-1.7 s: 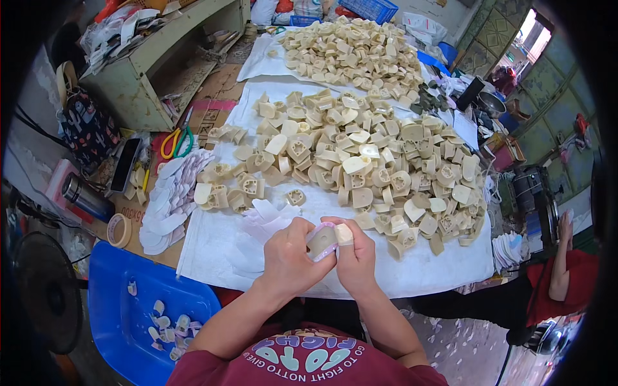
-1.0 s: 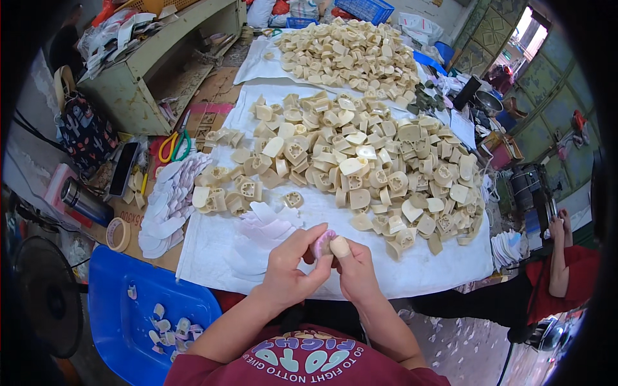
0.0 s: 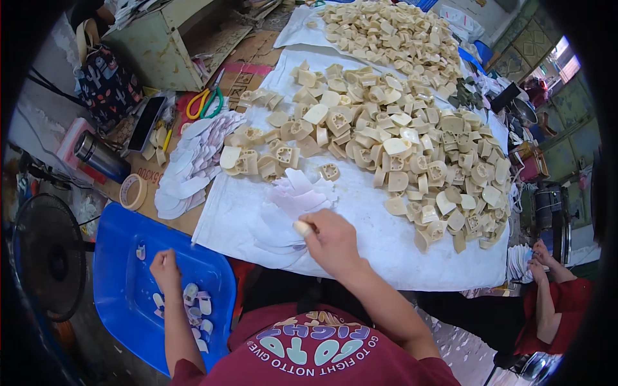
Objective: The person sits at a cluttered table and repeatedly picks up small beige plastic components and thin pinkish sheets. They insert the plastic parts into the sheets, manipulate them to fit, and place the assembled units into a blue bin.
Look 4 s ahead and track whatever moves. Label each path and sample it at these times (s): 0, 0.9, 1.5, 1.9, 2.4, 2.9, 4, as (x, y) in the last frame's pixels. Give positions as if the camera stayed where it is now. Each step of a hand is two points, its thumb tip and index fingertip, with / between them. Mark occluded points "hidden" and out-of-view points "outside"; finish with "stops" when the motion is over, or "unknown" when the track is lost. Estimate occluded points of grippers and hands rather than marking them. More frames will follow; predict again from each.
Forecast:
thin pink sheet: (301, 214) (386, 195) (315, 195) (320, 190) (331, 213) (330, 214) (332, 234)
beige plastic heel: hidden hidden (408, 208) (387, 202) (346, 238) (350, 234) (348, 231)
left hand: (173, 248)/(176, 253) (271, 212)/(274, 200) (303, 191)/(316, 185) (305, 185)/(320, 178) (315, 210)/(341, 195) (322, 214)/(344, 200) (338, 227)/(353, 198)
right hand: (298, 232)/(301, 226) (381, 212)/(387, 211) (399, 215)/(404, 202) (384, 213)/(390, 194) (352, 247)/(360, 228) (356, 244)/(367, 229) (349, 241)/(356, 229)

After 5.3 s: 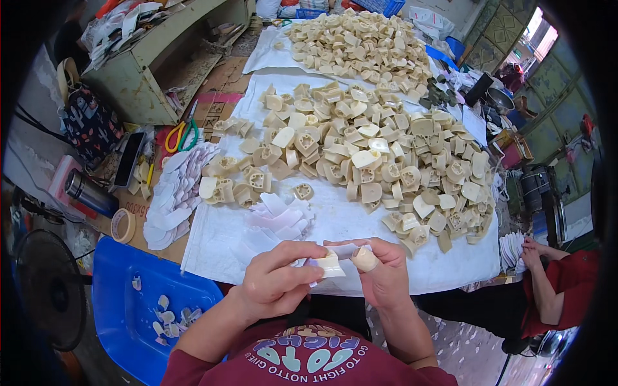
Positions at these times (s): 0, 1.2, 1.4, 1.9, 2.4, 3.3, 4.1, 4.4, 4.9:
thin pink sheet: (342, 251) (324, 258) (314, 244) (311, 236) (304, 239) (307, 239) (324, 266) (319, 257) (324, 233)
beige plastic heel: (328, 264) (325, 254) (320, 249) (317, 240) (307, 248) (312, 246) (327, 258) (326, 250) (326, 240)
left hand: (312, 278)/(323, 270) (326, 249)/(322, 240) (320, 248)/(318, 241) (315, 244)/(310, 215) (287, 225)/(298, 201) (308, 238)/(302, 203) (316, 263)/(336, 225) (314, 261)/(323, 226) (330, 249)/(317, 229)
right hand: (356, 255)/(343, 244) (339, 251)/(340, 243) (332, 248)/(337, 240) (333, 246)/(335, 236) (314, 257)/(306, 224) (311, 261)/(309, 226) (339, 239)/(324, 231) (340, 243)/(325, 233) (345, 227)/(327, 217)

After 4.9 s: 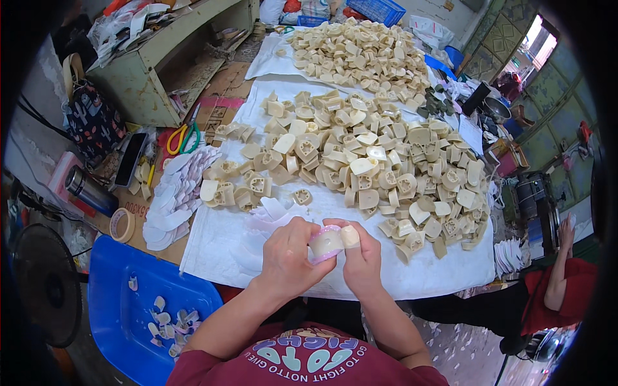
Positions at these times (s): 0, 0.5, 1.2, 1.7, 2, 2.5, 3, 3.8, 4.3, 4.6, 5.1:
thin pink sheet: (324, 236) (319, 232) (325, 246) (317, 256) (312, 254) (241, 280) (193, 294) stops
beige plastic heel: (326, 243) (322, 239) (333, 246) (318, 256) (312, 254) (241, 279) (193, 293) stops
thin lavender sheet: hidden hidden hidden hidden hidden hidden (296, 238) (292, 204) (355, 193) (308, 190) (300, 233)
beige plastic heel: hidden hidden hidden hidden hidden hidden hidden (366, 183) (394, 217) (313, 237) (329, 239)
left hand: (329, 253)/(318, 232) (331, 247)/(313, 230) (325, 262)/(325, 223) (322, 273)/(317, 252) (307, 272)/(305, 254) (187, 306)/(177, 297) (277, 267)/(276, 254) (278, 202)/(295, 191) (355, 193)/(363, 181) (298, 187)/(312, 176) (291, 225)/(312, 212)
right hand: (345, 231)/(327, 221) (333, 239)/(326, 217) (346, 242)/(324, 262) (325, 274)/(327, 252) (313, 274)/(314, 254) (283, 257)/(283, 251) (307, 242)/(306, 241) (370, 201)/(366, 176) (388, 224)/(394, 206) (325, 259)/(321, 224) (327, 258)/(338, 232)

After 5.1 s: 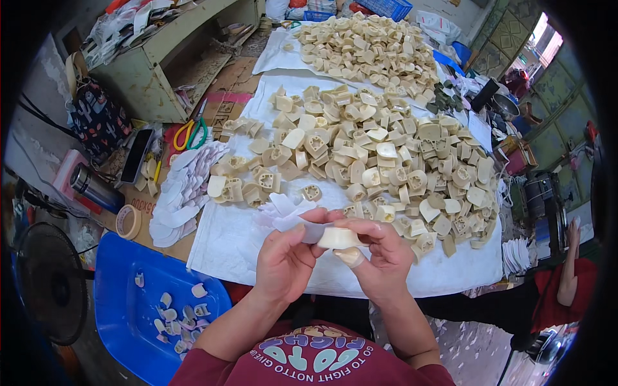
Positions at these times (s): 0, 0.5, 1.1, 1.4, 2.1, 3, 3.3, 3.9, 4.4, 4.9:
thin lavender sheet: (309, 231) (308, 236) (308, 237) (317, 235) (322, 247) (326, 237) (334, 241) (357, 255) (340, 239) (336, 258)
beige plastic heel: (338, 237) (327, 259) (330, 259) (335, 247) (338, 247) (337, 246) (336, 250) (335, 267) (337, 242) (334, 256)
left hand: (299, 223)/(321, 210) (298, 232)/(320, 221) (301, 235)/(324, 222) (309, 240)/(324, 224) (319, 244)/(323, 237) (324, 244)/(328, 239) (324, 250)/(329, 247) (319, 280)/(328, 273) (326, 255)/(332, 248) (332, 254)/(328, 242)
right hand: (337, 256)/(347, 230) (337, 266)/(342, 248) (341, 267)/(344, 250) (346, 261)/(350, 244) (350, 256)/(348, 244) (331, 256)/(336, 247) (331, 261)/(339, 250) (373, 265)/(360, 250) (345, 258)/(347, 238) (349, 257)/(345, 245)

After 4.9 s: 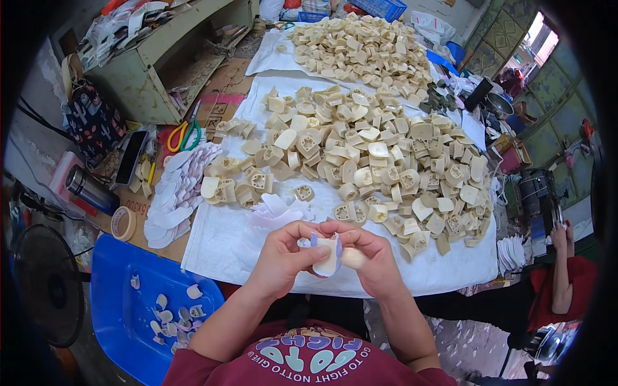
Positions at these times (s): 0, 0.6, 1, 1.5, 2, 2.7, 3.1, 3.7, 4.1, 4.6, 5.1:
thin lavender sheet: (328, 257) (322, 238) (317, 237) (323, 257) (311, 234) (311, 258) (320, 252) (323, 233) (317, 233) (282, 256) hidden
beige plastic heel: (326, 255) (330, 236) (314, 246) (319, 246) (324, 238) (317, 252) (322, 247) (325, 236) (317, 233) (282, 255) hidden
left hand: (324, 253)/(320, 242) (318, 237)/(337, 232) (302, 230)/(310, 204) (314, 220)/(308, 193) (313, 242)/(303, 194) (304, 262)/(318, 230) (319, 259)/(314, 234) (330, 245)/(312, 227) (327, 244)/(308, 224) (286, 262)/(269, 243) (167, 294)/(148, 286)
right hand: (341, 256)/(337, 244) (344, 246)/(344, 236) (322, 253)/(316, 220) (321, 235)/(310, 217) (320, 253)/(314, 218) (333, 244)/(324, 234) (338, 234)/(327, 226) (344, 222)/(329, 212) (333, 230)/(324, 215) (295, 257)/(297, 234) (289, 248)/(285, 240)

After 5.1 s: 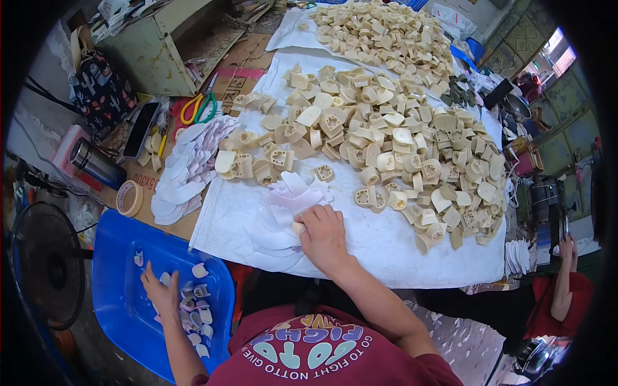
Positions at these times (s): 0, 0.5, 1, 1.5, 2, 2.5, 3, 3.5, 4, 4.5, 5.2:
thin pale pinkish sheet: hidden (300, 230) (305, 206) (348, 177) (342, 199) (336, 210) (333, 212) (338, 234) (335, 240) (335, 225) (336, 228)
beige plastic heel: hidden hidden (376, 195) (339, 230) (354, 231) (358, 236) (355, 223) (352, 237) (347, 239) (357, 233) (347, 228)
left hand: (172, 273)/(153, 264) (287, 241)/(284, 225) (295, 203)/(307, 196) (326, 171)/(338, 165) (312, 189)/(337, 181) (319, 202)/(346, 194) (330, 214)/(342, 202) (341, 228)/(346, 223) (339, 231)/(349, 209) (338, 235)/(352, 220) (334, 244)/(337, 231)
right hand: (304, 229)/(301, 222) (359, 219)/(360, 213) (373, 212)/(366, 187) (343, 241)/(356, 211) (354, 239)/(364, 217) (368, 241)/(374, 226) (368, 237)/(371, 219) (367, 247)/(365, 231) (349, 246)/(353, 231) (350, 243)/(355, 227) (354, 249)/(371, 208)

